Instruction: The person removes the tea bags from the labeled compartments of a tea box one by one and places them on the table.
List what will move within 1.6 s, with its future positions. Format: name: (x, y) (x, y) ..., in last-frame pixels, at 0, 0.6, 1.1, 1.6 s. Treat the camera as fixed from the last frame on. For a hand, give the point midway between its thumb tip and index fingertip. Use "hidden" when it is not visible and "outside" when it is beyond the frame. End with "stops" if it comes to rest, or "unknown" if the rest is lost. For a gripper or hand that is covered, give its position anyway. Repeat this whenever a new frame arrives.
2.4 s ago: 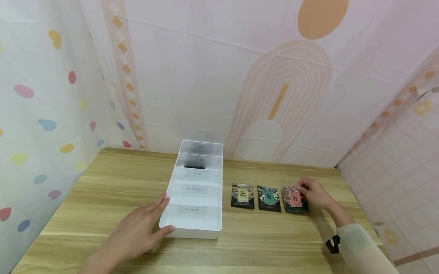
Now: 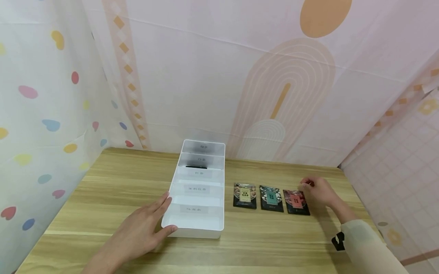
right hand: (290, 184) (283, 179) (270, 175) (250, 170)

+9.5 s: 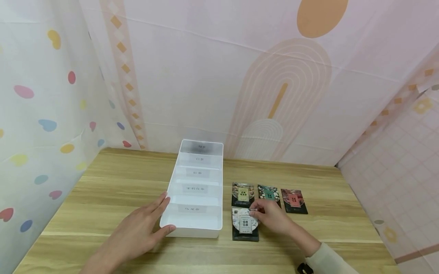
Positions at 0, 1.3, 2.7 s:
right hand: (239, 212) (241, 213) (234, 172)

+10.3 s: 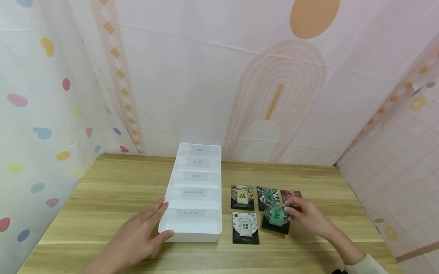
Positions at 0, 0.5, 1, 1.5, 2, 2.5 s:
green-label tea bag: (276, 218) (277, 226) stops
right hand: (272, 207) (271, 215) stops

